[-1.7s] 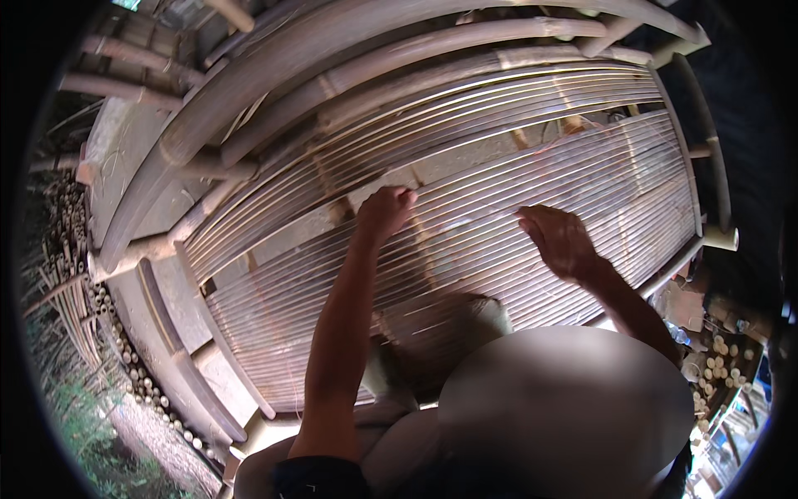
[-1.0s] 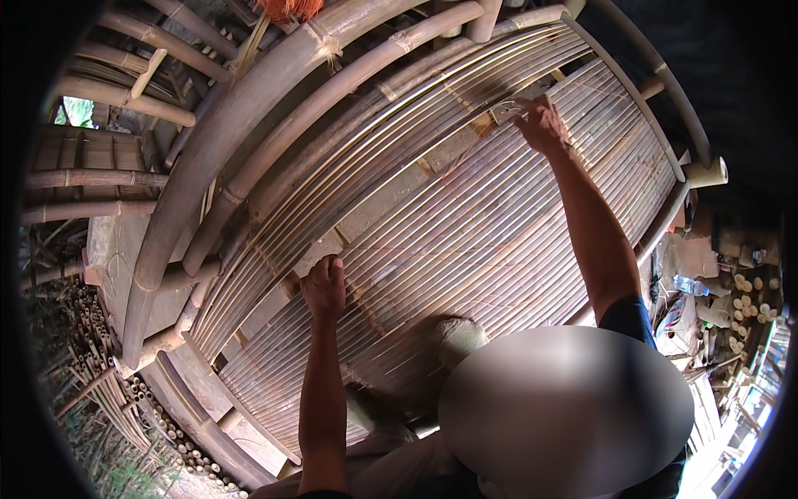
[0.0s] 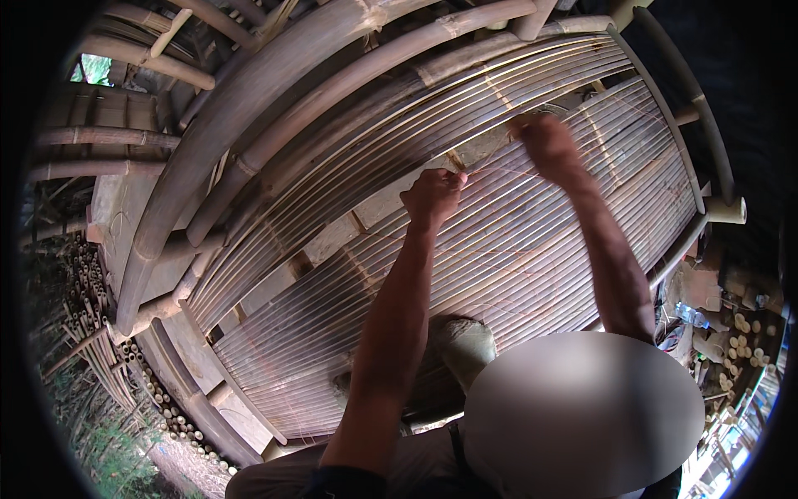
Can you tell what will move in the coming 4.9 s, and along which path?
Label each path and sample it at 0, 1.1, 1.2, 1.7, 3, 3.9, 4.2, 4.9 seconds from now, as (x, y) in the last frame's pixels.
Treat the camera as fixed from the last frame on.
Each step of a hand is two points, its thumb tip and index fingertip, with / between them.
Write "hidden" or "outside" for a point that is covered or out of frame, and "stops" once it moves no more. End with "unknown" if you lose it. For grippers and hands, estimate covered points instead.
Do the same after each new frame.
thin red string: (489, 155) (470, 197) (472, 192) (546, 257) (498, 206) (521, 179) (526, 178) hidden
left hand: (464, 175)/(452, 186) (466, 182)/(467, 185) (469, 186)/(468, 191) (492, 235)/(500, 199) (464, 177)/(460, 183) (473, 225)/(444, 189) (468, 212)/(437, 186) (473, 167)/(450, 161)
right hand: (522, 126)/(519, 126) (472, 199)/(469, 169) (480, 196)/(482, 169) (718, 351)/(727, 347) (530, 229)/(536, 232) (650, 192)/(655, 183) (655, 189)/(666, 182) (643, 211)/(662, 195)

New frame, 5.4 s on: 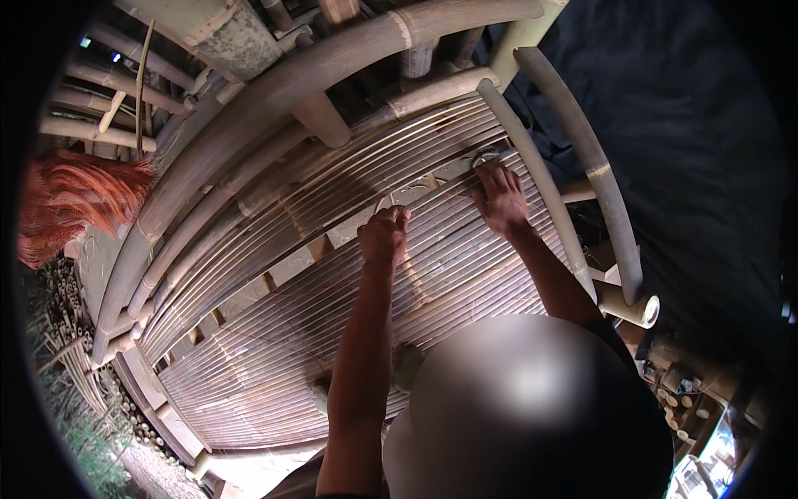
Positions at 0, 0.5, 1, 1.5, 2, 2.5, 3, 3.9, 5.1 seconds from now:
thin red string: (443, 210) (439, 199) (447, 206) (501, 228) (599, 233) (461, 210) (668, 212) (486, 200) (483, 224)
left hand: (410, 211)/(400, 210) (403, 207)/(398, 215) (404, 210)/(400, 217) (404, 205)/(400, 208) (410, 206)/(405, 210) (418, 206)/(412, 214) (412, 205)/(405, 212) (430, 179)/(428, 190) (436, 197)/(428, 181)
right hand: (479, 194)/(483, 172) (460, 164)/(469, 162) (475, 201)/(482, 184) (566, 265)/(570, 268) (677, 288)/(679, 283) (465, 216)/(478, 217) (781, 261)/(777, 240) (440, 177)/(451, 188) (616, 376)/(604, 376)

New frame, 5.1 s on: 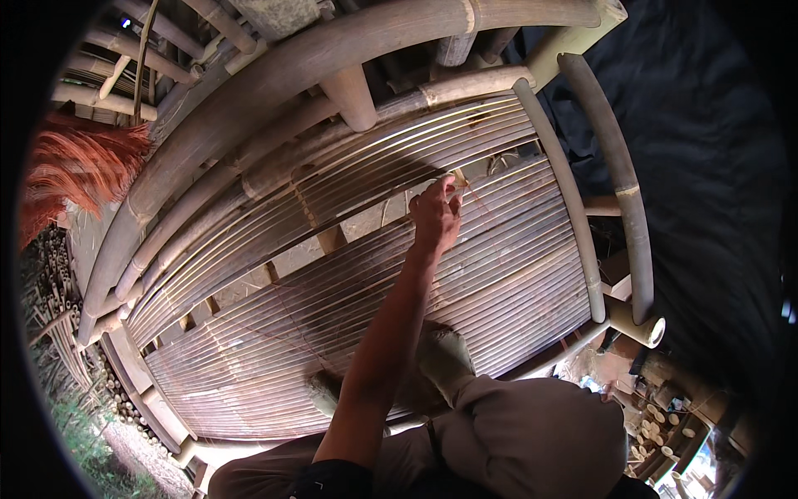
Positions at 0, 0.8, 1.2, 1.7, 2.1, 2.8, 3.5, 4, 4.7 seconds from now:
thin red string: (496, 225) (514, 253) (493, 233) (472, 213) (487, 210) (522, 217) (628, 189) (666, 231) (473, 213)
long thin bamboo slat: (337, 221) (337, 221) (337, 221) (337, 221) (337, 221) (337, 221) (343, 239) (345, 236) (338, 240)
left hand: (461, 195)/(455, 177) (462, 197)/(450, 186) (462, 189)/(451, 193) (463, 191)/(453, 197) (463, 188)/(452, 197) (465, 192)/(454, 192) (373, 221)/(363, 219) (378, 216)/(370, 220) (458, 184)/(444, 187)
right hand: (611, 389)/(598, 389) (639, 387)/(644, 386) (580, 409)/(589, 404) (485, 210)/(494, 207) (542, 126)/(522, 118) (534, 184)/(531, 185) (707, 212)/(701, 192) (735, 196)/(733, 185) (450, 155)/(453, 190)

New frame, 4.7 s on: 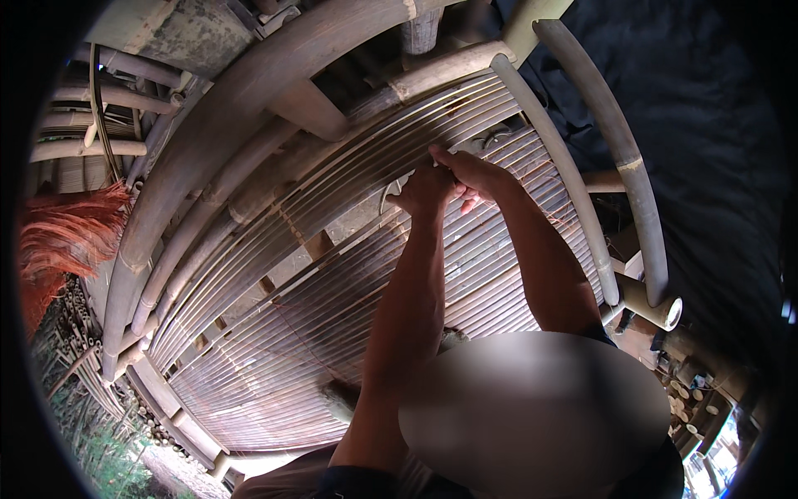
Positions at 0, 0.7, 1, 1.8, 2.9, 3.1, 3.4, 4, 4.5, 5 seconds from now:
thin red string: hidden hidden hidden hidden hidden hidden hidden (311, 328) (342, 310) (453, 330)
thin red string: (471, 206) (464, 186) (526, 209) (477, 212) (507, 190) (498, 203) hidden hidden hidden hidden
left hand: (453, 177)/(440, 181) (391, 202)/(419, 187) (404, 199)/(401, 186) (451, 177)/(446, 181) (451, 176)/(445, 184) (457, 183)/(446, 175) (312, 253)/(305, 238) (244, 321)/(236, 308) (270, 291)/(272, 290) (269, 290)/(273, 289)
right hand: (439, 148)/(447, 184) (495, 202)/(468, 174) (541, 300)/(548, 271) (507, 216)/(521, 204) (523, 184)/(526, 183) (530, 200)/(526, 196) (524, 183)/(534, 165) (363, 292)/(367, 283) (371, 313)/(385, 306) (583, 347)/(589, 324)

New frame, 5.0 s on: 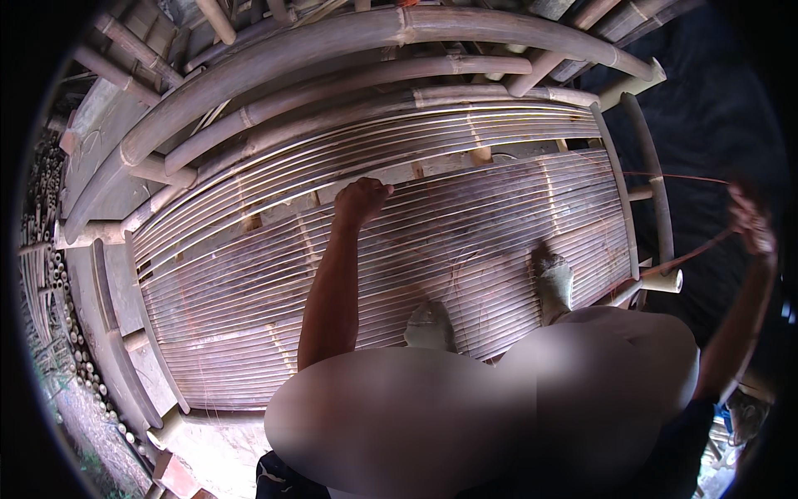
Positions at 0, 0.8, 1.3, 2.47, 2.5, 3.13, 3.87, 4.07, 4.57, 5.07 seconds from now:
thin red string: (661, 176) (447, 176) (450, 181) (443, 179) (444, 179) (562, 227) (443, 256) (437, 212) (427, 199) (441, 202)
left hand: (402, 186)/(393, 192) (401, 187)/(389, 193) (436, 176)/(439, 174) (396, 141)/(384, 151) (399, 144)/(386, 152) (461, 191)/(464, 183) (498, 316)/(501, 310) (464, 234)/(462, 215) (415, 185)/(411, 189) (410, 178)/(401, 185)
right hand: (690, 205)/(686, 205) (500, 141)/(495, 145) (463, 179)/(462, 181) (471, 171)/(471, 173) (472, 170)/(472, 171) (716, 241)/(721, 245) (704, 199)/(704, 209) (621, 144)/(625, 150) (425, 187)/(428, 194) (466, 177)/(467, 178)

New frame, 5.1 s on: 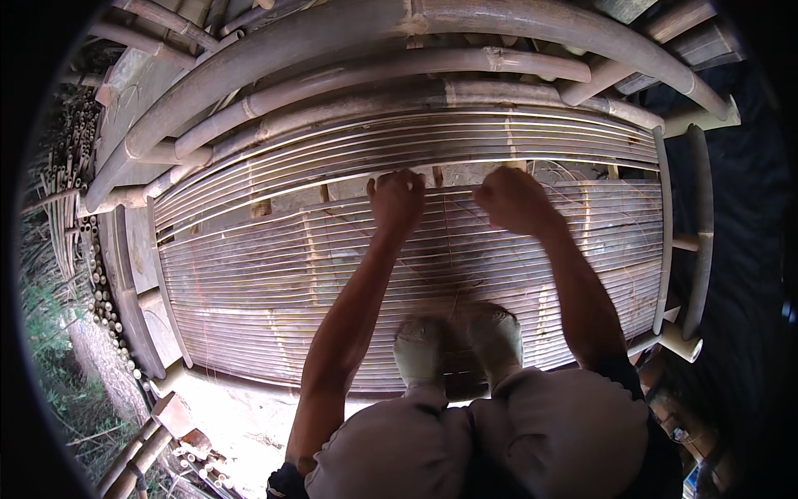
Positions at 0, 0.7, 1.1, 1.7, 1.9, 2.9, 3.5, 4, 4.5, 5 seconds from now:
thin red string: (449, 215) (528, 240) (508, 234) (446, 233) stops
left hand: (420, 182)/(412, 187) (393, 190)/(388, 176) (436, 192)/(432, 193) (437, 195)/(428, 196) (437, 192)/(428, 192) (399, 285)/(410, 274) (394, 278)/(393, 255) (414, 274)/(416, 264) (419, 278)/(422, 269) (346, 197)/(351, 199)
right hand: (479, 194)/(482, 193) (668, 315)/(669, 311) (652, 327)/(665, 315) (504, 236)/(498, 257) (546, 159)/(538, 143) (527, 206)/(528, 194) (420, 283)/(423, 273) (439, 279)/(442, 271) (444, 283)/(446, 275) (623, 258)/(632, 257)

